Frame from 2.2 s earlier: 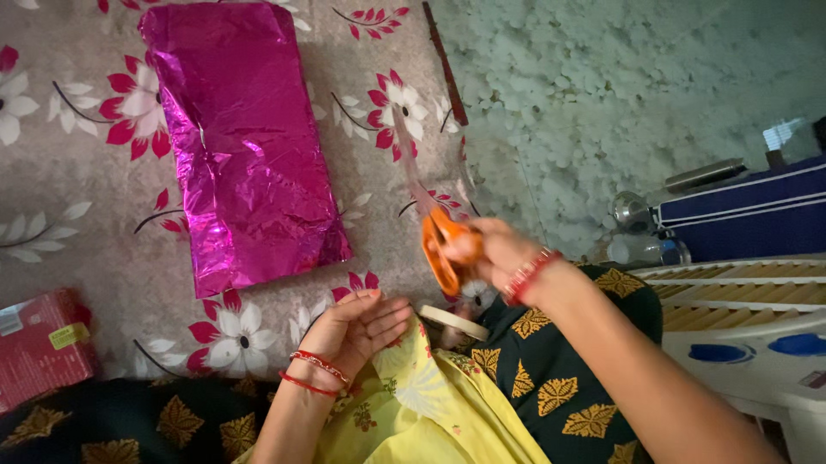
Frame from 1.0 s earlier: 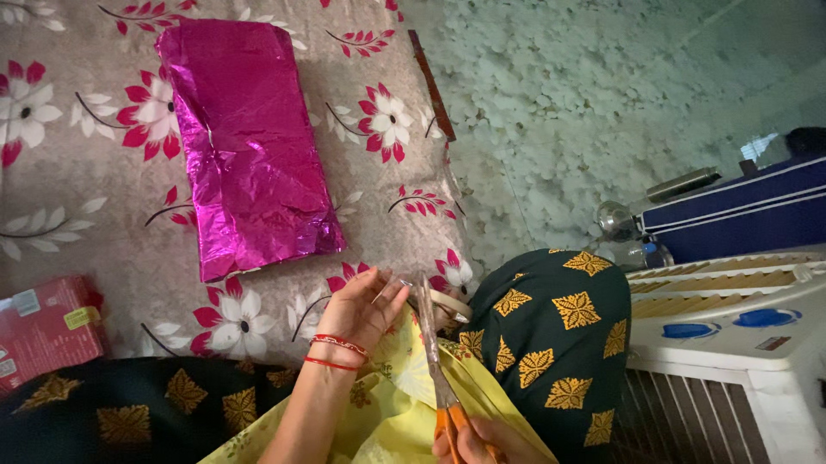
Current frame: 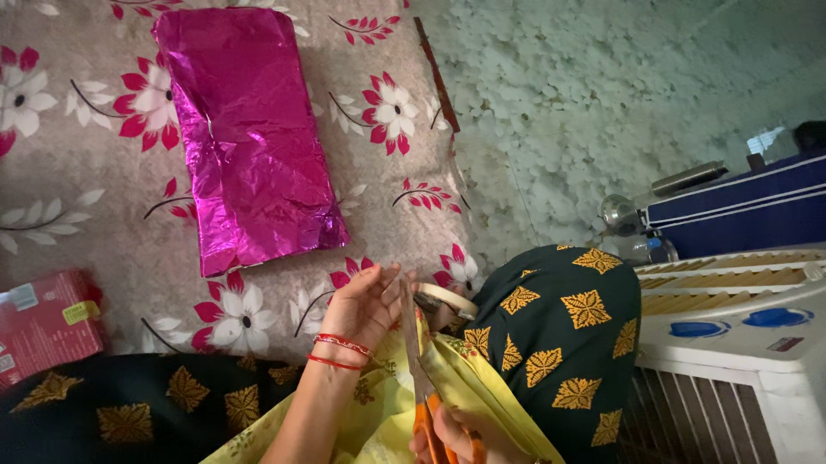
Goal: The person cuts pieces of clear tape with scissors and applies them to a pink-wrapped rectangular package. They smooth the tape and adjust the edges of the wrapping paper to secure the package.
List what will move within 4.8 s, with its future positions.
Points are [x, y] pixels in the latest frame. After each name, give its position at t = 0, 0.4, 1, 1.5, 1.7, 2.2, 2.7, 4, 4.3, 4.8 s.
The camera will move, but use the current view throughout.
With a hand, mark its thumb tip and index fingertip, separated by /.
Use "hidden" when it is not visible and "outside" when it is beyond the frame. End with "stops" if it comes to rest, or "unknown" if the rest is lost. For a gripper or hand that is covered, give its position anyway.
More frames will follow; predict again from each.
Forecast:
orange-handled scissors: [421, 380] [417, 367] [416, 358] [420, 345] [426, 345] [466, 270] [390, 191] stops
right hand: [444, 403]/[427, 431] [436, 394]/[410, 423] [426, 391]/[416, 416] [434, 392]/[430, 408] [439, 389]/[436, 404] [469, 326]/[469, 328] [414, 222]/[419, 198] [399, 286]/[402, 260] [402, 276]/[401, 262] [411, 280]/[404, 263]

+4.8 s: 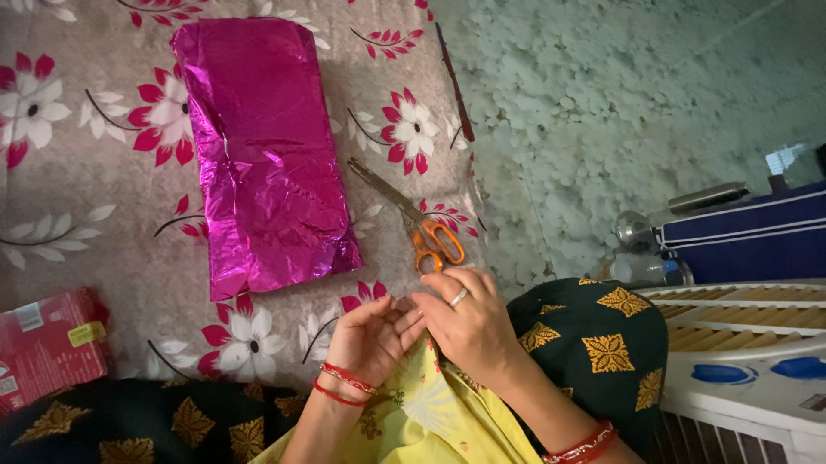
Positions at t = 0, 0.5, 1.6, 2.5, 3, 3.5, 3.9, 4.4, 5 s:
right hand: [425, 312]/[420, 294] [411, 311]/[413, 295] [411, 315]/[411, 290] [417, 315]/[415, 298] [413, 313]/[410, 295] [424, 315]/[421, 297] [403, 325]/[410, 286] [411, 310]/[412, 296] [416, 319]/[415, 310]

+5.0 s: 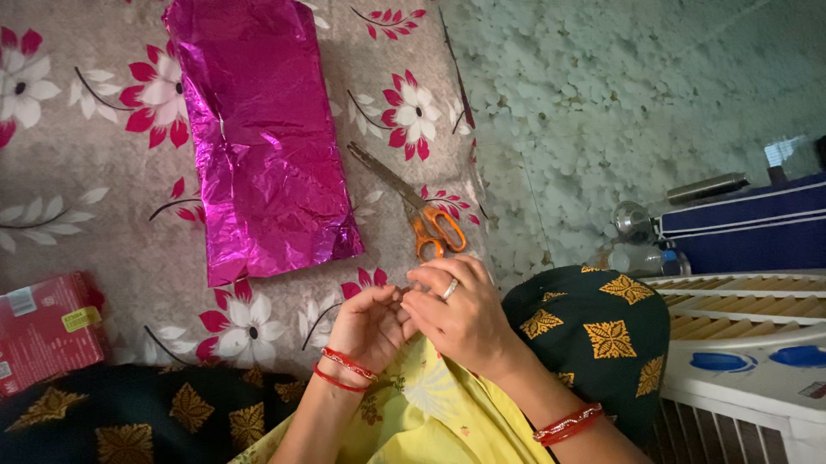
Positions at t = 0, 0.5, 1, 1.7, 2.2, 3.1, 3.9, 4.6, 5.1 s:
piece of clear tape: [401, 291] [403, 287] [409, 301] outside outside [764, 366] [755, 370] hidden hidden
left hand: [388, 289]/[397, 293] [387, 284]/[399, 290] [379, 284]/[406, 288] [359, 272]/[383, 277] [350, 259]/[373, 271] [359, 272]/[379, 281] [355, 276]/[376, 281] [381, 281]/[403, 282] [383, 285]/[406, 276]
right hand: [412, 308]/[411, 299] [415, 291]/[423, 286] [418, 326]/[411, 313] outside outside [772, 366]/[793, 386] [768, 372]/[784, 386] [742, 331]/[741, 334] [439, 311]/[436, 301]

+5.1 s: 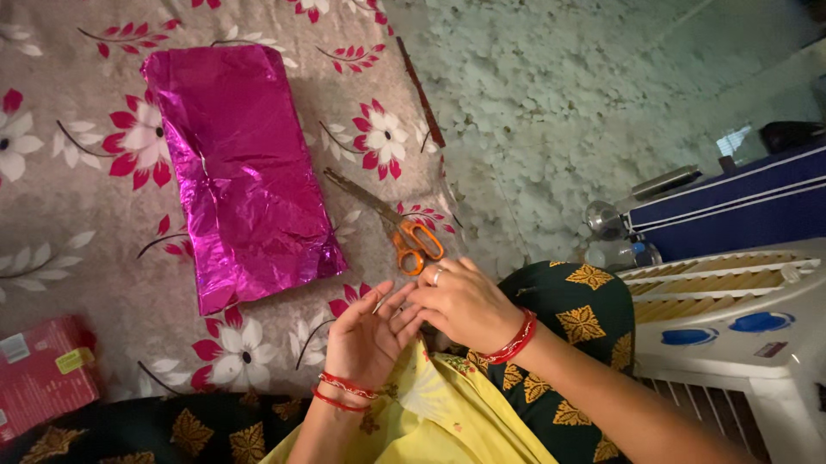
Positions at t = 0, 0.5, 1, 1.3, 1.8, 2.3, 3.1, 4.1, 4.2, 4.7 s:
roll of clear tape: [446, 323] [440, 328] [433, 335] [428, 321] [414, 311] [449, 319] [448, 316] [448, 323] [450, 322] [446, 313]
left hand: [369, 294]/[391, 284] [361, 294]/[383, 284] [364, 287]/[390, 291] [370, 299]/[387, 302] [423, 316]/[407, 280] [419, 314]/[404, 281] [409, 315]/[407, 318] [398, 322]/[398, 323] [396, 321]/[397, 323] [377, 315]/[376, 316]
right hand: [422, 313]/[419, 303] [427, 312]/[419, 311] [419, 327]/[418, 324] [421, 318]/[423, 318] [419, 306]/[420, 304] [414, 300]/[420, 295] [453, 333]/[461, 326] [452, 346]/[458, 331] [454, 346]/[460, 332] [444, 306]/[452, 302]

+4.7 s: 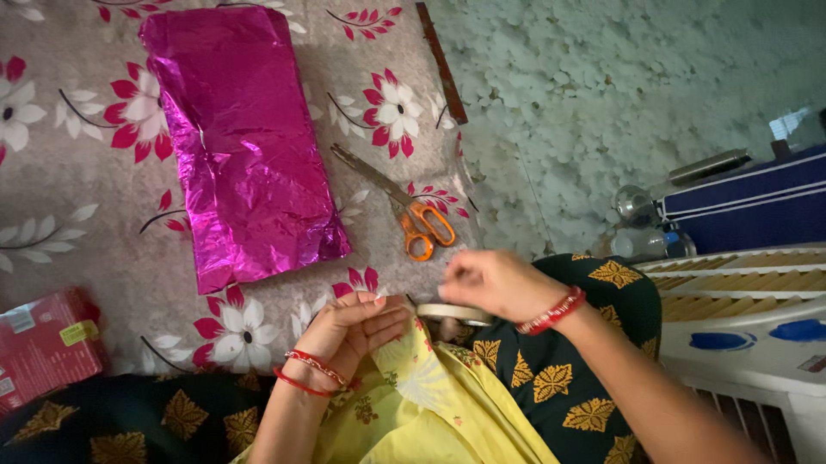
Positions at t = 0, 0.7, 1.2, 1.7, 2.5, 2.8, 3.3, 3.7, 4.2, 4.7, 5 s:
orange-handled scissors: [399, 197] [400, 199] [441, 261] [466, 420] [435, 381] [430, 374] [420, 367] [418, 366] stops
left hand: [377, 300]/[377, 300] [373, 294]/[376, 293] [374, 291]/[378, 290] stops
right hand: [447, 294]/[457, 290] [418, 248]/[434, 231] [479, 307]/[453, 320] [492, 413]/[470, 437] [463, 398]/[442, 424] [456, 396]/[435, 423] [439, 394]/[426, 436] [437, 392]/[425, 421] [434, 391]/[425, 420] stops

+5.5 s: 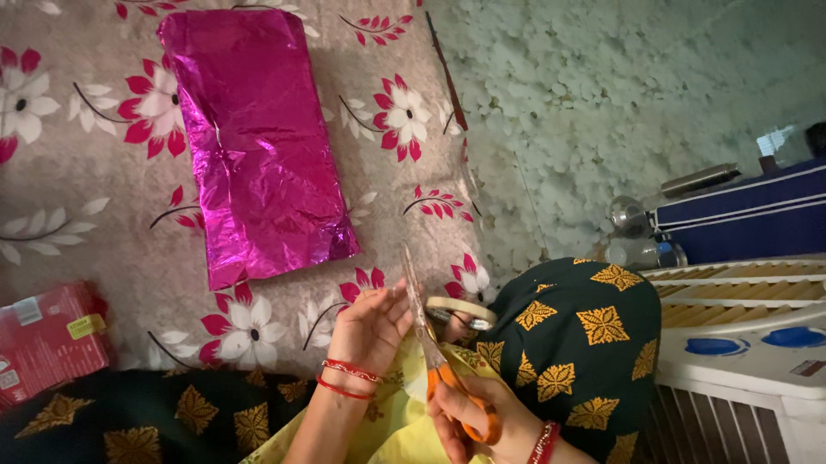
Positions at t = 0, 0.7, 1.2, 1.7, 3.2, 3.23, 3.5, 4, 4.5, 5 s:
orange-handled scissors: [430, 348] [411, 211] stops
piece of clear tape: [399, 289] [396, 292] [402, 288] [399, 288] [793, 272] [797, 276] [808, 323] [822, 345] [825, 343] hidden
left hand: [382, 291]/[383, 293] [378, 296]/[380, 296] [384, 292]/[382, 295] [383, 291]/[383, 295] [336, 290]/[358, 290] [336, 289]/[358, 290] [333, 288]/[355, 290] [339, 286]/[359, 287] [341, 287]/[363, 286] [379, 284]/[408, 282]
right hand: [446, 389]/[437, 409] [429, 250]/[441, 234] [415, 298]/[398, 284] [410, 291]/[412, 293] [787, 289]/[800, 290] [800, 299]/[812, 299] outside outside outside [561, 303]/[563, 290]

